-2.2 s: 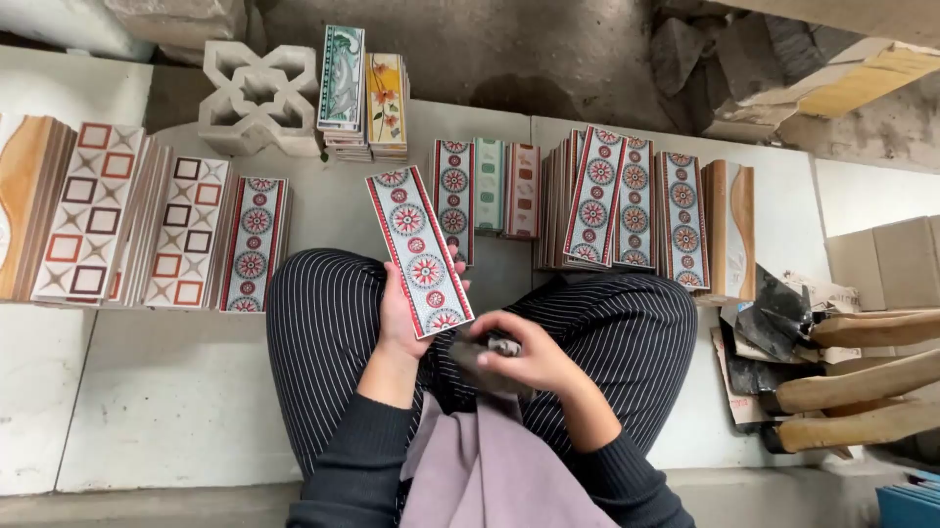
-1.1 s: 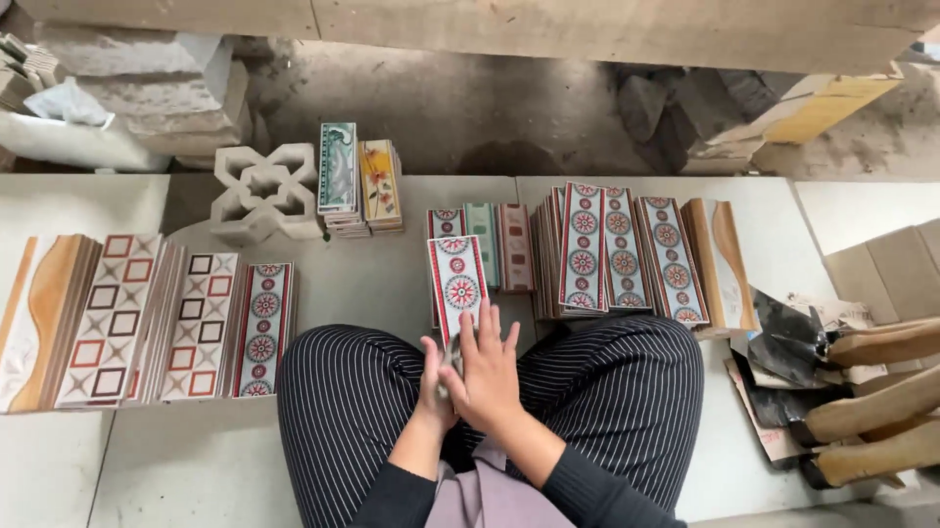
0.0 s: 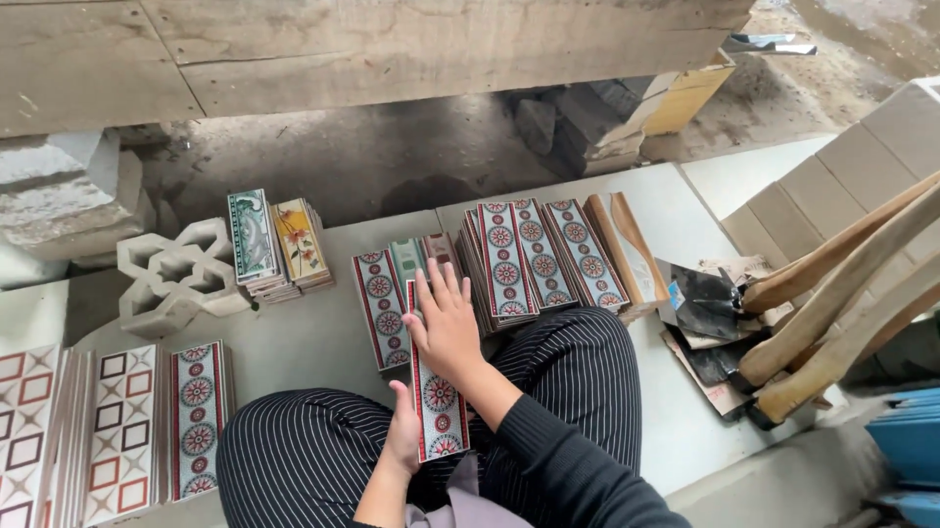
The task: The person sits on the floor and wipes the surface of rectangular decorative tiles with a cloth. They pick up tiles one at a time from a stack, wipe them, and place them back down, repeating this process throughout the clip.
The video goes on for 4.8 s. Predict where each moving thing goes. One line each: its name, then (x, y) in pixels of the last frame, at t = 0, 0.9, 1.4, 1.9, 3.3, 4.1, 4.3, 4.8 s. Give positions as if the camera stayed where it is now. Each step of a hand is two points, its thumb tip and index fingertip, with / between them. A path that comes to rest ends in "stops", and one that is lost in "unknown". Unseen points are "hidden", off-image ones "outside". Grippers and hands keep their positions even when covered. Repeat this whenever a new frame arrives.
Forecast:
red and blue medallion tile: (436, 370) (428, 365) (423, 363) (433, 367) (419, 363) (424, 367) (421, 365) (409, 364)
gray wiping cloth: hidden (409, 354) (422, 341) (392, 309) (403, 342) (405, 303) (395, 295) (382, 352)
left hand: (392, 380)/(443, 367) (384, 382)/(427, 369) (387, 376)/(435, 363) (375, 383)/(439, 360) (370, 378)/(418, 347) (405, 376)/(439, 369) (408, 376)/(416, 355) (376, 370)/(410, 362)
right hand: (404, 313)/(416, 270) (394, 364)/(411, 311) (415, 346)/(427, 300) (386, 352)/(380, 314) (402, 349)/(395, 311) (393, 315)/(397, 292) (386, 302)/(386, 286) (386, 361)/(380, 346)

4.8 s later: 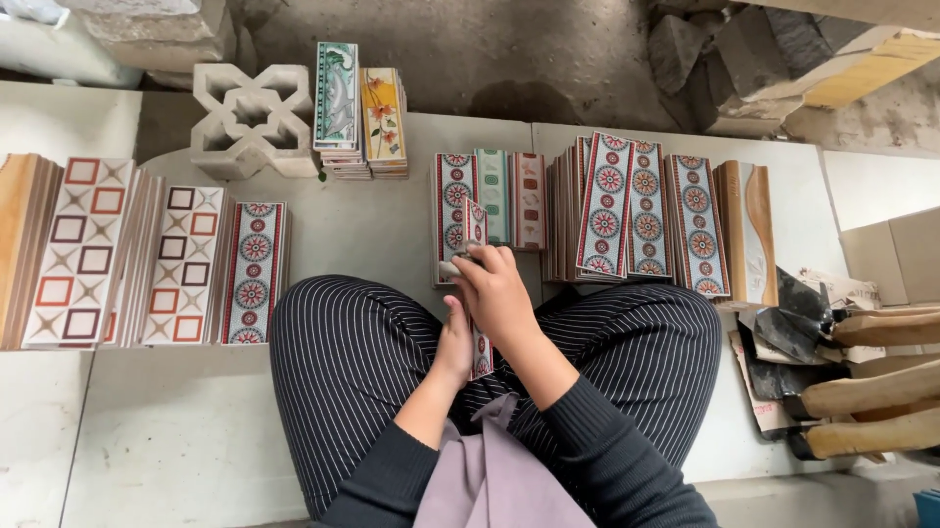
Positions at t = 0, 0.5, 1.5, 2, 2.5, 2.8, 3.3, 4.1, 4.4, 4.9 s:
red and blue medallion tile: (477, 289) (459, 274) (376, 265) (217, 234) (235, 249) (246, 266) (246, 263) (247, 281) stops
red and blue medallion tile: (454, 214) (454, 214) (454, 214) (454, 214) (454, 214) (454, 214) (454, 214) (455, 220) (454, 220) (470, 234)
gray wiping cloth: (454, 268) (451, 324) (433, 300) (273, 310) (325, 259) (311, 261) (314, 258) (494, 299) (473, 313) (506, 322)
left hand: (446, 286)/(476, 286) (412, 297)/(452, 268) (356, 276)/(401, 265) (282, 229)/(209, 230) (285, 254)/(220, 242) (286, 268)/(267, 234) (288, 263)/(264, 231) (452, 231)/(430, 214) (467, 269)/(433, 258) (469, 278)/(468, 280)
right hand: (456, 279)/(454, 261) (451, 339)/(450, 327) (403, 287)/(412, 247) (255, 277)/(258, 241) (342, 229)/(334, 226) (328, 225)/(313, 221) (331, 218)/(312, 221) (512, 264)/(497, 261) (459, 282)/(476, 279) (499, 296)/(501, 293)

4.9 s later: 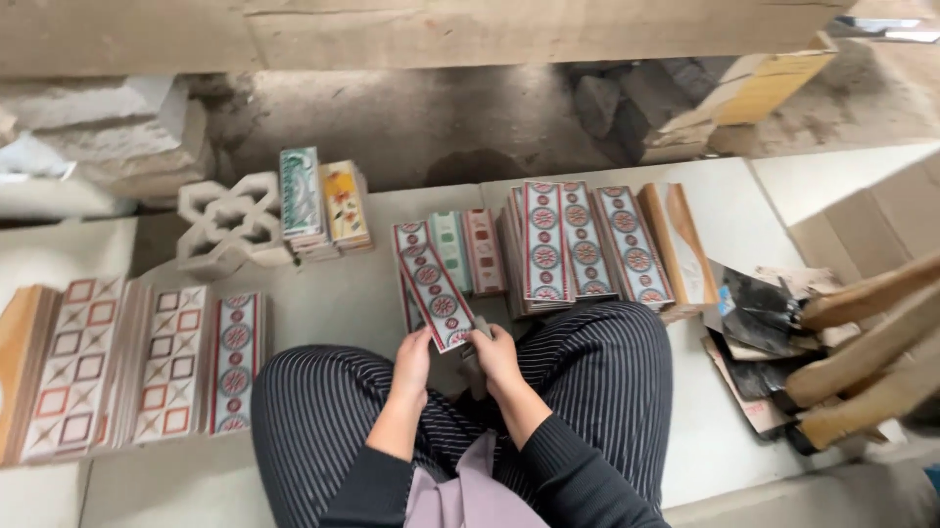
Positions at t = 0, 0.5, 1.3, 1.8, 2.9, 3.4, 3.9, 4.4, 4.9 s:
red and blue medallion tile: (432, 286) (415, 335) (415, 332) (451, 346) (464, 341) (453, 349) (416, 331) (394, 319) (402, 315)
gray wiping cloth: (474, 359) (485, 406) (399, 381) hidden (514, 237) (436, 280) (435, 344) (433, 408) (382, 361)
left hand: (429, 323)/(433, 326) (379, 332)/(431, 303) (391, 329)/(446, 308) (411, 337)/(476, 345) (454, 337)/(474, 321) (446, 324)/(472, 329) (390, 319)/(436, 311) (363, 324)/(406, 295) (379, 318)/(430, 301)
right hand: (462, 335)/(466, 334) (464, 390)/(466, 389) (398, 375)/(384, 335) (411, 290)/(404, 250) (529, 222)/(523, 217) (440, 270)/(433, 265) (391, 332)/(383, 306) (449, 401)/(423, 392) (390, 376)/(379, 331)

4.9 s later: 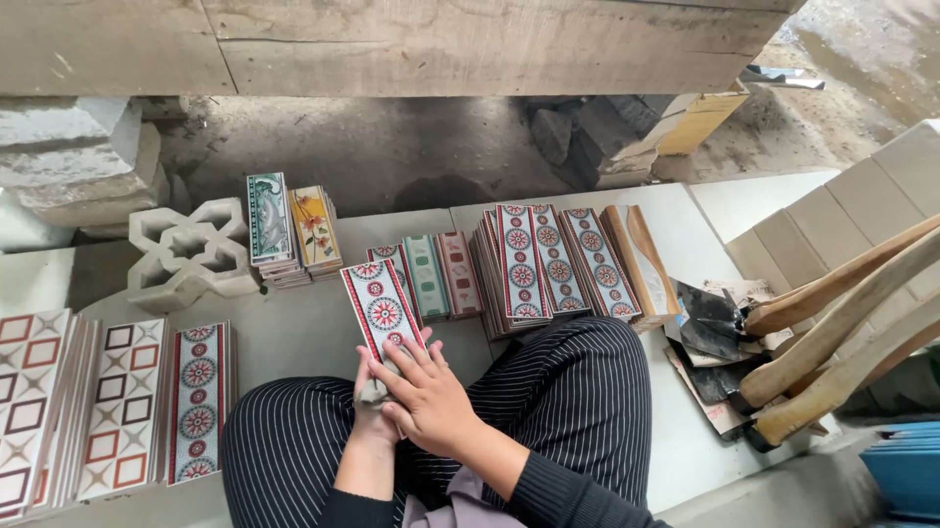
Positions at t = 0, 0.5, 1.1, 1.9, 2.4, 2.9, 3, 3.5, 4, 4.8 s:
red and blue medallion tile: (394, 342) (414, 351) (382, 350) (221, 344) (197, 363) (199, 378) (197, 380) (197, 388) (195, 388) (200, 397)
gray wiping cloth: (374, 390) (413, 292) (419, 384) (265, 382) (307, 367) (299, 360) (298, 361) (304, 361) (304, 366) (366, 367)
left hand: (369, 345)/(419, 326) (379, 348)/(426, 331) (355, 341)/(382, 339) (267, 333)/(199, 342) (229, 361)/(178, 366) (226, 381)/(194, 376) (224, 380)/(198, 369) (226, 387)/(207, 365) (224, 425)/(230, 391) (263, 317)/(236, 291)
right hand: (383, 405)/(370, 359) (420, 309)/(433, 268) (425, 399)/(421, 365) (251, 409)/(252, 378) (302, 345)/(298, 352) (297, 347)/(294, 350) (297, 347)/(294, 351) (301, 349)/(299, 351) (301, 351)/(298, 354) (365, 328)/(355, 343)

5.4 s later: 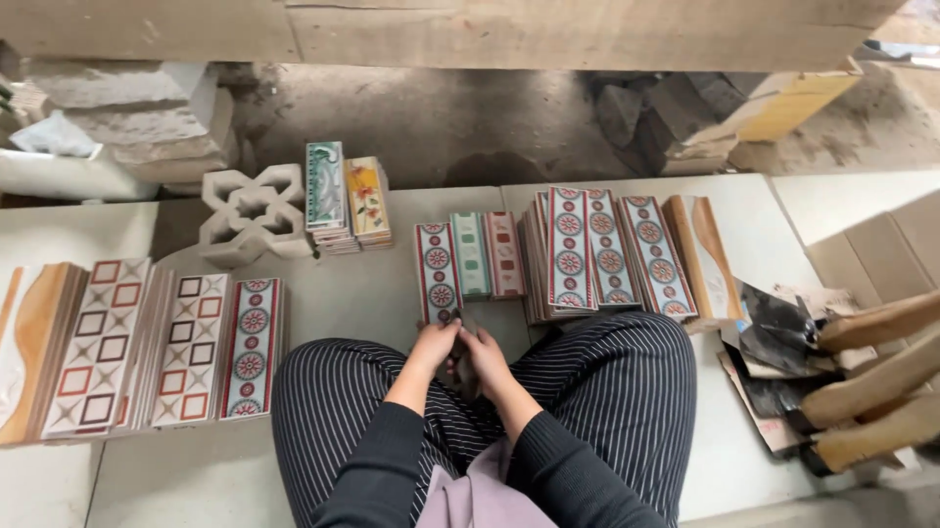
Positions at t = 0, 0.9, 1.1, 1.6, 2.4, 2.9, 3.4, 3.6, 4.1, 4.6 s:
red and blue medallion tile: (438, 279) (441, 302) (427, 316) (430, 309) (439, 314) (461, 323) (416, 307) (426, 308) (433, 326) (450, 330)
gray wiping cloth: (466, 359) (490, 365) (485, 362) (432, 314) (418, 269) (442, 272) (408, 296) (423, 320) (415, 264) (441, 274)
left hand: (467, 321)/(461, 331) (386, 306)/(404, 300) (392, 305)/(434, 290) (404, 302)/(450, 289) (407, 298)/(457, 295) (394, 314)/(447, 288) (368, 316)/(438, 299) (374, 317)/(446, 301) (391, 298)/(439, 291) (414, 306)/(461, 302)
right hand: (455, 328)/(456, 329) (469, 349)/(471, 345) (473, 371)/(477, 340) (421, 375)/(419, 328) (411, 332)/(407, 290) (415, 343)/(419, 293) (399, 346)/(394, 304) (417, 372)/(413, 331) (405, 330)/(405, 288) (422, 325)/(421, 285)

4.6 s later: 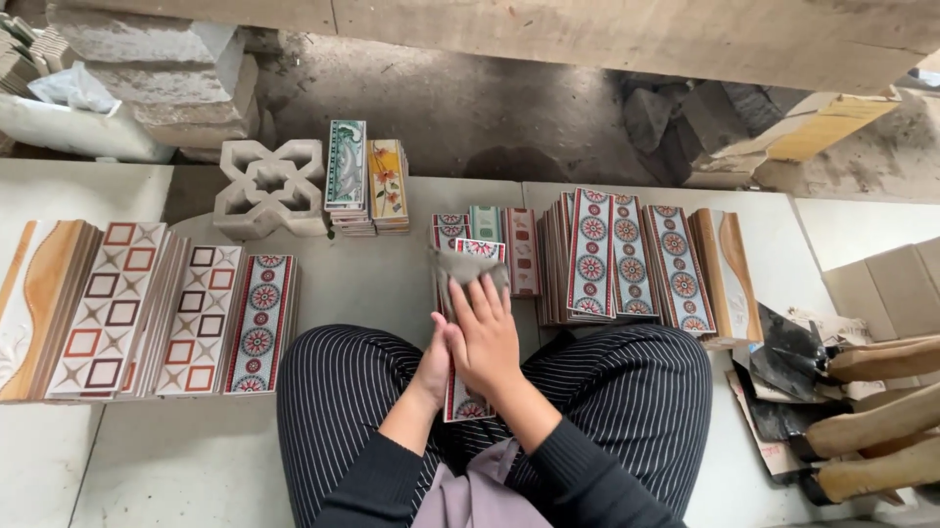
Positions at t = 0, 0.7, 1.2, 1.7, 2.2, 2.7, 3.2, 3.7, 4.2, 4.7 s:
red and blue medallion tile: (473, 331) (496, 345) (476, 333) (485, 337) (467, 322) (453, 320) (482, 333) (445, 317) (408, 292) (343, 282)
gray wiping cloth: (470, 274) (522, 256) (498, 278) (524, 313) (479, 355) (483, 353) (464, 229) (412, 327) (484, 395) (422, 406)
left hand: (441, 304)/(486, 304) (513, 345)/(512, 323) (440, 324)/(458, 315) (461, 316)/(487, 312) (435, 307)/(491, 298) (423, 309)/(476, 298) (440, 302)/(497, 302) (379, 317)/(401, 310) (387, 283)/(422, 258) (392, 274)/(310, 262)
right hand: (446, 324)/(449, 283) (533, 214)/(524, 237) (486, 266)/(512, 227) (517, 301)/(528, 272) (482, 400)/(488, 361) (500, 367)/(502, 333) (475, 281)/(457, 251) (432, 352)/(418, 337) (485, 337)/(469, 334) (369, 351)/(372, 350)

